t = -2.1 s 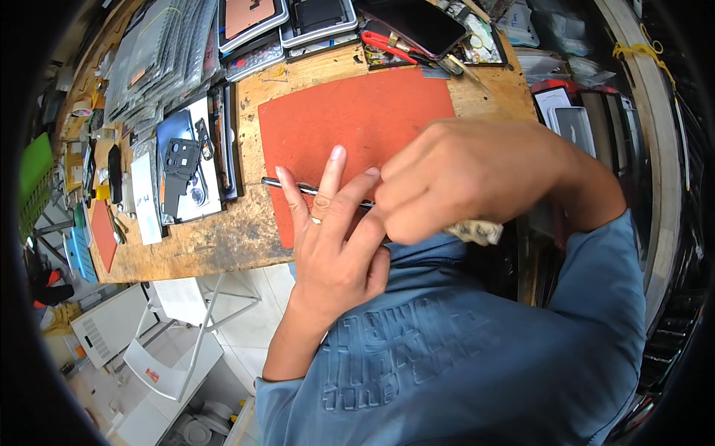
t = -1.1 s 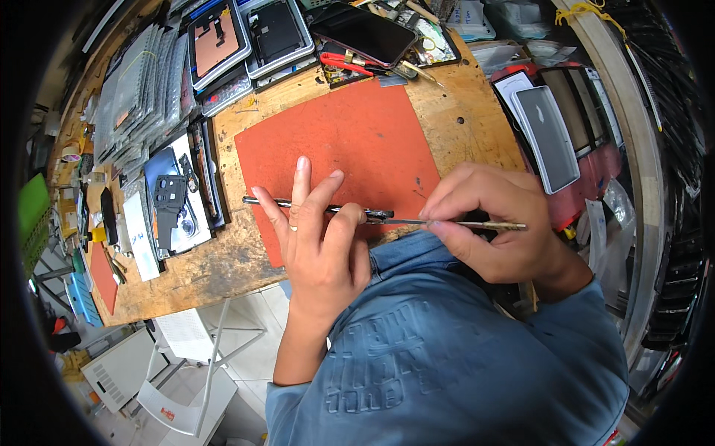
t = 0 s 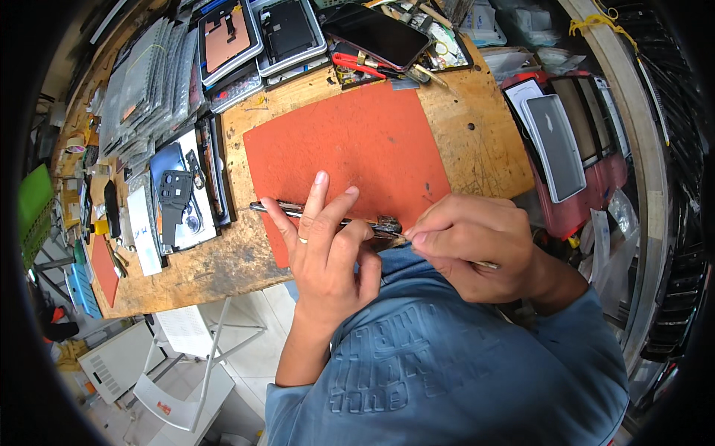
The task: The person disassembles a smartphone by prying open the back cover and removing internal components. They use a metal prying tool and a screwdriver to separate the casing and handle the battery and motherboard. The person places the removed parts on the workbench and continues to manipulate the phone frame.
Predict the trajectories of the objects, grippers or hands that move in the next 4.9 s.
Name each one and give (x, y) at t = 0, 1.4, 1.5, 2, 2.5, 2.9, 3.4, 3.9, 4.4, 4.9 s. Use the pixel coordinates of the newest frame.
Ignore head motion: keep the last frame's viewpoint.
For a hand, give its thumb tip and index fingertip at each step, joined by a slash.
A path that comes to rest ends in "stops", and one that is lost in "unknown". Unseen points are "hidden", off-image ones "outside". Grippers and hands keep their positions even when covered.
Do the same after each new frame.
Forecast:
opened smartphone with exposed battery: (333, 219) (319, 218) (318, 218) (326, 205) (325, 213) (325, 215) (329, 220) (325, 217) (299, 211) (316, 214)
flat metal prying tool: (441, 248) hidden hidden hidden (439, 236) (417, 248) (403, 219) (398, 235) (347, 215) hidden
left hand: (355, 243)/(362, 233) (366, 242)/(296, 227) (365, 243)/(289, 223) (316, 228)/(261, 177) (373, 227)/(260, 177) (382, 216)/(259, 177) (374, 203)/(246, 191) (356, 197)/(228, 208) (353, 191)/(228, 209) (340, 187)/(221, 209)
right hand: (421, 250)/(423, 245) (401, 264)/(413, 255) (402, 261)/(414, 252) (384, 212)/(382, 215) (393, 226)/(396, 231) (378, 236)/(379, 240) (383, 228)/(361, 230) (378, 228)/(360, 237) (337, 225)/(324, 227) (345, 213)/(329, 220)

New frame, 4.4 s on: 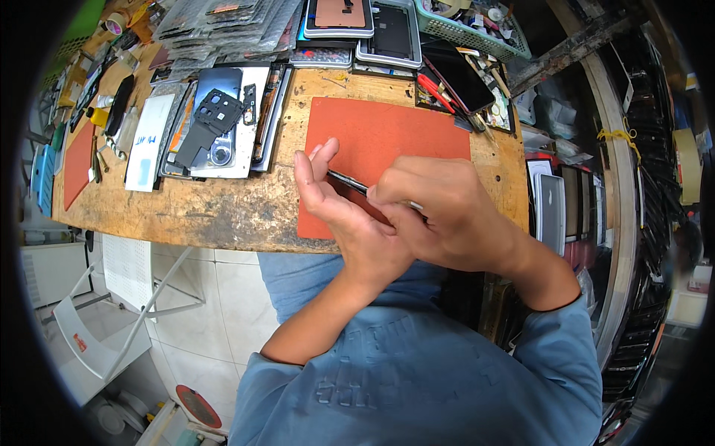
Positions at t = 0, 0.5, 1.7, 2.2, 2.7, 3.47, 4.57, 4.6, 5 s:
opened smartphone with exposed battery: (360, 186) (375, 196) (347, 182) (397, 206) (343, 175) (342, 173) (401, 208) (400, 207) (399, 202)
flat metal prying tool: (411, 205) hidden (371, 171) (406, 168) (384, 180) (355, 151) (367, 143) (365, 144) (357, 108)
left hand: (407, 190)/(292, 154) (395, 182)/(285, 149) (386, 178)/(269, 151) (376, 174)/(269, 143) (374, 175)/(261, 143) (376, 159)/(273, 130) (360, 165)/(271, 118) (360, 164)/(272, 117) (361, 159)/(275, 118)
right hand: (394, 211)/(389, 207) (406, 204)/(398, 203) (358, 183)/(355, 179) (389, 187)/(378, 189) (367, 194)/(354, 186) (342, 169)/(341, 163) (360, 160)/(351, 159) (360, 160)/(351, 160) (350, 127)/(355, 121)

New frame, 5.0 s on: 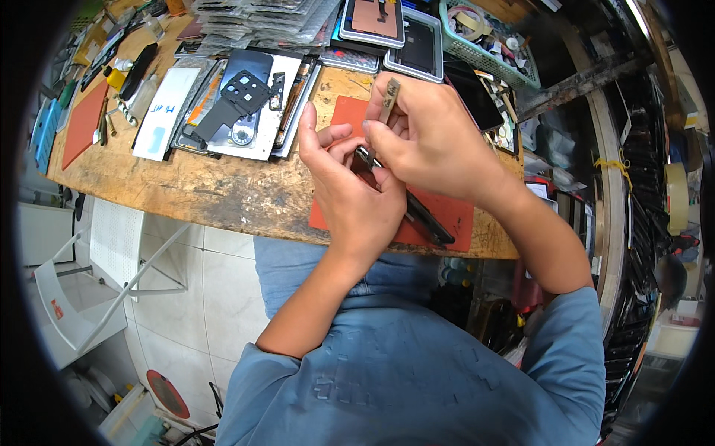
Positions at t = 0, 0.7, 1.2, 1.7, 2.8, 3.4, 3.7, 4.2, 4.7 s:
opened smartphone with exposed battery: (411, 203) (412, 202) (374, 217) (366, 226) (368, 224) (368, 225) (367, 225) (370, 220) (378, 213)
flat metal prying tool: (387, 109) (383, 111) (482, 112) (393, 157) (377, 170) (373, 169) (373, 170) (424, 164) (393, 197)
left hand: (379, 159)/(306, 107) (380, 159)/(318, 99) (332, 204)/(266, 162) (321, 227)/(309, 199) (329, 232)/(318, 198) (331, 233)/(317, 195) (330, 232)/(316, 194) (332, 246)/(324, 165) (353, 252)/(329, 146)
right hand: (378, 126)/(383, 121) (386, 129)/(380, 127) (431, 109)/(406, 97) (383, 169)/(372, 187) (376, 161)/(368, 162) (370, 156)/(363, 161) (370, 157)/(363, 160) (412, 165)/(413, 161) (366, 205)/(366, 199)

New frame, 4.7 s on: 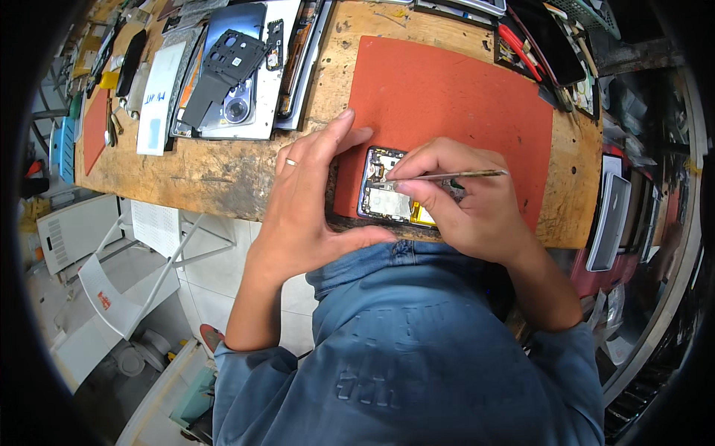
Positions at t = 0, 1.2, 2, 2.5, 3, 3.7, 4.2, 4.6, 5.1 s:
opened smartphone with exposed battery: (420, 198) (431, 184) (426, 197) (427, 198) (418, 198) (423, 200) (418, 198) (418, 196) (425, 197)
flat metal prying tool: (441, 176) (428, 281) (447, 134) (441, 137) (433, 148) (416, 122) (424, 143) (408, 122) (392, 120)
left hand: (390, 239)/(349, 109) (389, 231)/(357, 116) (378, 187)/(364, 130) (354, 181)/(348, 134) (311, 184)/(311, 176) (355, 182)/(355, 182) (352, 184)/(351, 183) stops
right hand: (405, 186)/(405, 178) (398, 237)/(405, 234) (401, 153)/(402, 146) (399, 158)/(398, 156) (393, 174)/(391, 167) (383, 154)/(384, 153) (388, 171)/(387, 169) (379, 157)/(385, 161) (371, 152)/(372, 154)

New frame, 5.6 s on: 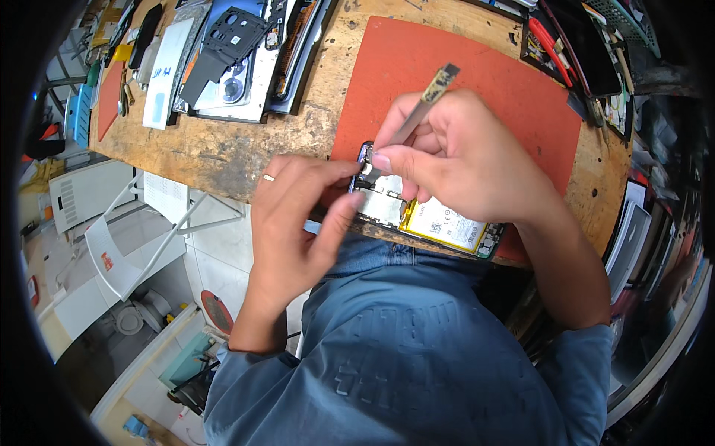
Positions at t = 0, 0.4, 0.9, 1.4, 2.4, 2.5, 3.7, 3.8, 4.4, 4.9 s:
opened smartphone with exposed battery: (425, 210) (430, 214) (415, 221) (415, 221) (415, 221) (415, 221) (481, 184) (481, 188) (490, 200) (491, 223)
flat metal prying tool: (413, 119) (453, 161) (388, 220) (392, 197) (476, 59) (476, 59) (476, 59) (462, 52) (635, 214) (582, 271)
small phone camera module: (364, 182) (374, 200) hidden hidden hidden hidden hidden hidden hidden hidden
left hand: (357, 195)/(351, 172) (369, 212)/(359, 193) (363, 196)/(364, 180) (250, 81)/(239, 74) (282, 210)/(277, 211) (298, 219)/(295, 218) (448, 194)/(472, 183) (443, 193)/(470, 181) (453, 196)/(471, 184) (464, 197)/(450, 194)
right hand: (373, 160)/(377, 160) (411, 183)/(406, 180) (425, 201)/(419, 189) (426, 184)/(419, 176) (461, 223)/(447, 164) (471, 248)/(470, 184) (522, 87)/(519, 74) (487, 59)/(493, 53) (596, 198)/(609, 185) (535, 246)/(553, 249)

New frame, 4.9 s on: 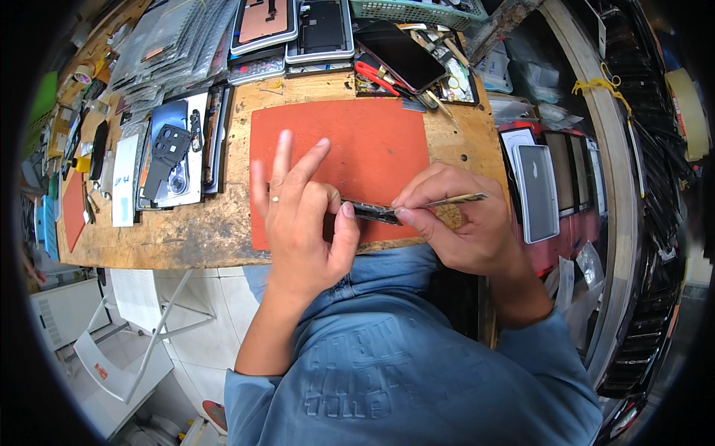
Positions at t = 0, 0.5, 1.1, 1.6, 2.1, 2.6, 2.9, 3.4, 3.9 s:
opened smartphone with exposed battery: (355, 210) (324, 213) (323, 201) (283, 188) (324, 204) (331, 206) (336, 207) (330, 214) (379, 220)
flat metal prying tool: (436, 203) (426, 242) (393, 201) (279, 147) (281, 165) (251, 180) (257, 175) (249, 183) (234, 174)
left hand: (342, 207)/(331, 209) (311, 213)/(237, 196) (304, 193)/(235, 181) (311, 180)/(247, 175) (313, 182)/(239, 170) (309, 170)/(236, 175) (301, 176)/(231, 166) (297, 176)/(228, 167) (310, 165)/(227, 169)
right hand: (404, 212)/(410, 203) (392, 236)/(400, 232) (360, 206)/(364, 194) (279, 172)/(275, 163) (296, 175)/(283, 174) (263, 194)/(268, 181) (278, 186)/(267, 179) (285, 180)/(263, 193) (259, 191)/(257, 178)

